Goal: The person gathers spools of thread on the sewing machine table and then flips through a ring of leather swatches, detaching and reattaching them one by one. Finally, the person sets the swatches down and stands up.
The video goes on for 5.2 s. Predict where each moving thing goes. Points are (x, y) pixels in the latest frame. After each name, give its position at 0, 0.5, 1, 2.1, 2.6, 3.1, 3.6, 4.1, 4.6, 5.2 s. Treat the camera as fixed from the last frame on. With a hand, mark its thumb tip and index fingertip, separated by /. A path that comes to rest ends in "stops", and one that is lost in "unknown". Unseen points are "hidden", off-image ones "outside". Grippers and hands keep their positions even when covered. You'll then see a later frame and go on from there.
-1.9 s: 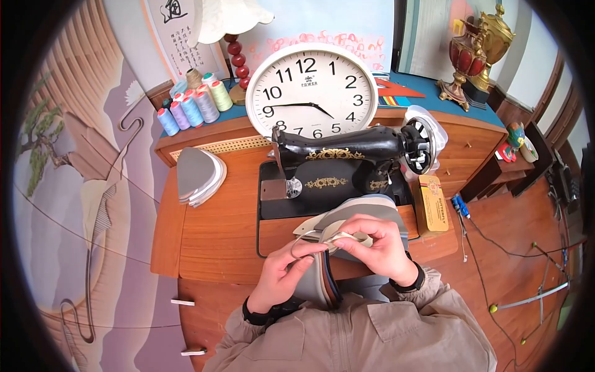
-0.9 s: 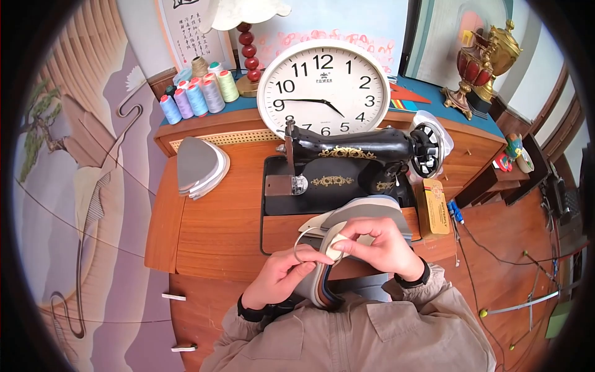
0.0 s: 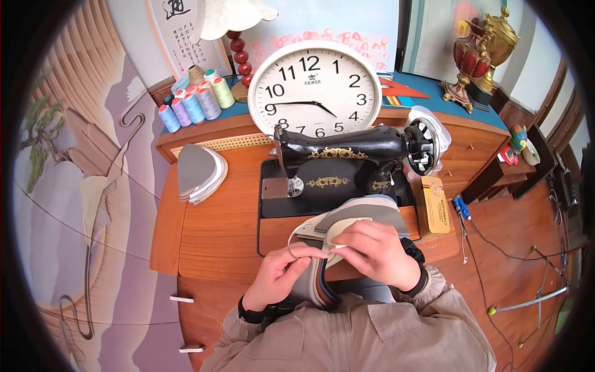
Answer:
metal ring of leather swatches: (315, 280) (308, 284) (290, 286) (303, 283) (315, 278) (309, 279) (298, 282) (301, 282) (310, 281) (312, 282)
cream leather swatch: (337, 238) (327, 247) (307, 256) (324, 263) (334, 260) (328, 262) (319, 264) (322, 265) (332, 265) (333, 272)
gray leather swatch: (369, 214) (369, 214) (369, 214) (369, 214) (369, 214) (368, 215) (367, 219) (368, 219) (368, 222) (332, 247)
left hand: (309, 259)/(323, 254) (298, 262)/(312, 257) (272, 259)/(287, 253) (285, 257)/(306, 255) (299, 250)/(317, 250) (294, 253)/(311, 251) (284, 255)/(301, 253) (288, 255)/(305, 253) (296, 253)/(314, 250) (296, 251)/(314, 247)
right hand: (338, 250)/(337, 240) (328, 257)/(324, 255) (301, 268)/(296, 263) (325, 252)/(318, 242) (343, 230)/(342, 223) (341, 226)/(343, 224) (339, 228)/(341, 224) (336, 229)/(333, 224) (333, 235)/(333, 229) (336, 248)/(327, 246)

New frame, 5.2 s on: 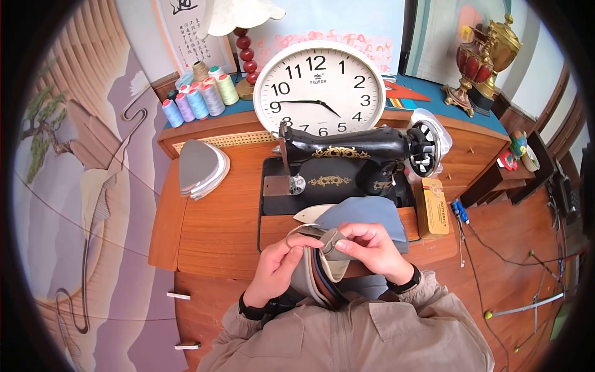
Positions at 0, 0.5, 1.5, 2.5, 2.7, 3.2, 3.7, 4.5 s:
metal ring of leather swatches: (314, 278) (305, 279) (304, 277) (320, 279) (317, 280) (304, 285) (305, 275) (328, 276)
cream leather swatch: (336, 269) (327, 268) (322, 268) hidden hidden hidden hidden hidden
gray leather swatch: (335, 245) (325, 241) (322, 238) (344, 242) (336, 245) (310, 269) (318, 259) hidden
left hand: (299, 246)/(317, 243) (291, 245)/(309, 245) (287, 241)/(303, 243) (305, 244)/(320, 242) (299, 243)/(314, 242) (284, 250)/(305, 249) (285, 256)/(295, 252) (318, 272)/(333, 242)
right hand: (339, 244)/(330, 243) (330, 243)/(325, 239) (324, 251)/(320, 239) (341, 261)/(339, 245) (336, 262)/(333, 247) (311, 273)/(313, 266) (318, 252)/(320, 248) (336, 254)/(333, 246)

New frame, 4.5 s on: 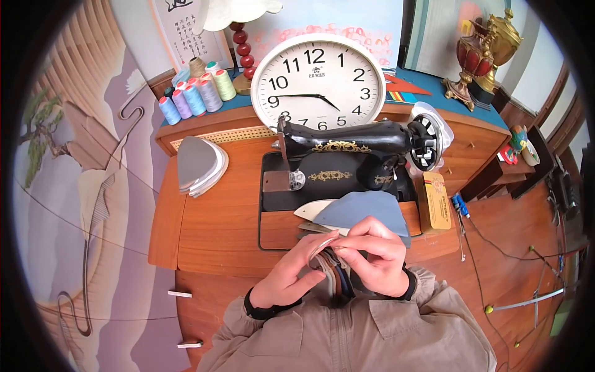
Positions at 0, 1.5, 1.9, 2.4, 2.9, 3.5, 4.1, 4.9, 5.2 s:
metal ring of leather swatches: (330, 274) (310, 282) (309, 283) (312, 280) (330, 276) (337, 282) (316, 280) (316, 274) (327, 274)
left hand: (320, 270)/(335, 239) (291, 271)/(295, 259) (297, 274)/(314, 251) (289, 261)/(297, 262) (306, 262)/(315, 260) (331, 295)/(326, 291) (302, 270)/(310, 263) (300, 260)/(308, 254) (312, 263)/(323, 255)
right hand: (338, 252)/(336, 243) (314, 271)/(305, 259) (315, 260)/(310, 254) (316, 269)/(315, 260) (341, 258)/(335, 251) (340, 262)/(334, 251) (323, 253)/(314, 250) (348, 225)/(347, 217) (345, 218)/(344, 212)

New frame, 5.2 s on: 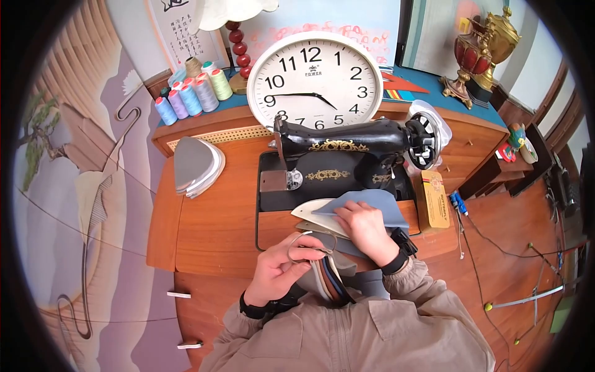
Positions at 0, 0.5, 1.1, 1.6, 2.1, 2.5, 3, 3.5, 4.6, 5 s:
metal ring of leather swatches: (324, 275) (331, 276) (318, 278) (308, 279) (317, 277) (325, 276) (326, 278) (316, 282) (321, 278) (330, 279)
blue leather swatch: (366, 206) (342, 237) (345, 247) (334, 246) (345, 246) (349, 238) (343, 237) (328, 243) (335, 238) (334, 243)
left hand: (310, 264)/(321, 256) (321, 264)/(332, 257) (309, 267)/(317, 257) (298, 265)/(304, 255) (306, 262)/(314, 253) (312, 264)/(304, 257) (316, 268)/(299, 270) (310, 271)/(296, 270) (311, 267)/(294, 265) (317, 270)/(307, 257)
right hand: (343, 218)/(341, 212) (348, 237)/(343, 229) (338, 245)/(336, 240) (326, 245)/(321, 239) (337, 248)/(334, 240) (349, 240)/(346, 235) (347, 230)/(344, 225) (335, 249)/(334, 245) (341, 266)/(335, 258) (341, 257)/(337, 251)

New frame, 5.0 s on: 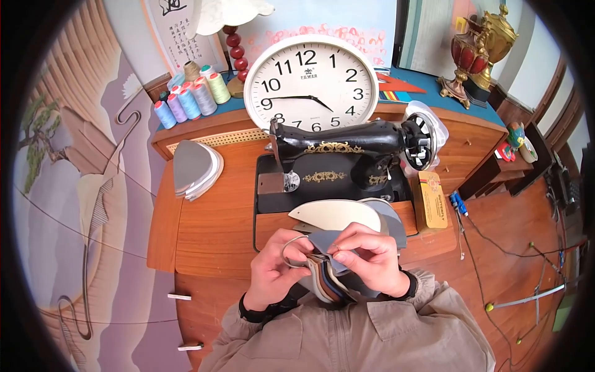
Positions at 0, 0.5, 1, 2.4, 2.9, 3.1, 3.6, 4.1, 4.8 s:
metal ring of leather swatches: (324, 279) (309, 282) (307, 283) (313, 285) (302, 288) (283, 288) (290, 290) (302, 287) (319, 283)
blue leather swatch: (328, 244) (311, 248) (313, 263) (326, 278) (311, 282) (294, 282) (299, 286) (310, 278) (326, 274)
cream leather swatch: (335, 214) (335, 214) (335, 214) (335, 214) (324, 215) (323, 214) (327, 214) (340, 217) (354, 214)
left hand: (311, 270)/(300, 258) (301, 275)/(299, 257) (298, 285)/(301, 272) (292, 285)/(292, 280) (284, 288)/(285, 280) (259, 292)/(259, 286) (276, 294)/(274, 286) (287, 288)/(288, 281) (306, 285)/(310, 276)
right hand: (334, 258)/(330, 252) (315, 259)/(311, 255) (310, 256)/(306, 252) (343, 241)/(338, 220) (336, 234)/(333, 220) (333, 234)/(330, 221) (328, 232)/(331, 225) (339, 235)/(335, 224) (321, 241)/(320, 236)

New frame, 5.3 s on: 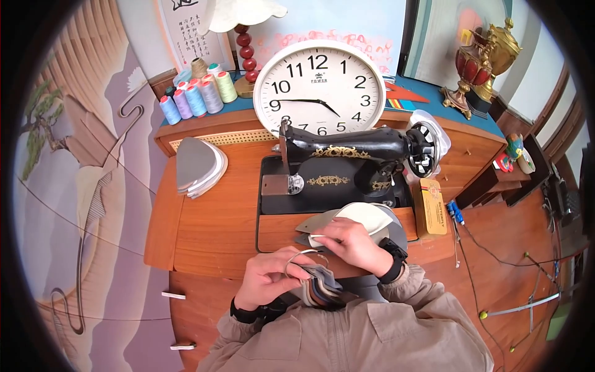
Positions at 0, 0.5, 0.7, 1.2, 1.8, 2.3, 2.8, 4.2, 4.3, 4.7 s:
metal ring of leather swatches: (318, 286) (310, 281) (310, 280) (321, 280) (326, 279) (317, 281) (310, 283) (313, 281) (308, 276) (302, 275)
blue leather swatch: (324, 275) (317, 269) (318, 268) (331, 266) (339, 267) (331, 271) hidden hidden hidden hidden
cream leather swatch: (357, 219) (325, 245) (321, 244) (336, 244) (346, 245) (332, 245) (333, 261) (355, 250) (341, 248) hidden
left hand: (305, 285)/(308, 276) (297, 275)/(299, 265) (298, 278)/(301, 269) (311, 278)/(314, 268) (316, 275)/(311, 265) (307, 272)/(297, 265) (300, 276)/(289, 267) (299, 267)/(288, 260) (291, 264)/(280, 258) (281, 263)/(275, 258)
right hand: (322, 242)/(321, 238) (326, 248)/(320, 247) (326, 242)/(319, 238) (336, 246)/(331, 241) (345, 252)/(342, 246) (337, 262)/(334, 251) (327, 265)/(324, 264) (326, 280)/(322, 263) (317, 291)/(314, 260) (312, 280)/(307, 251)

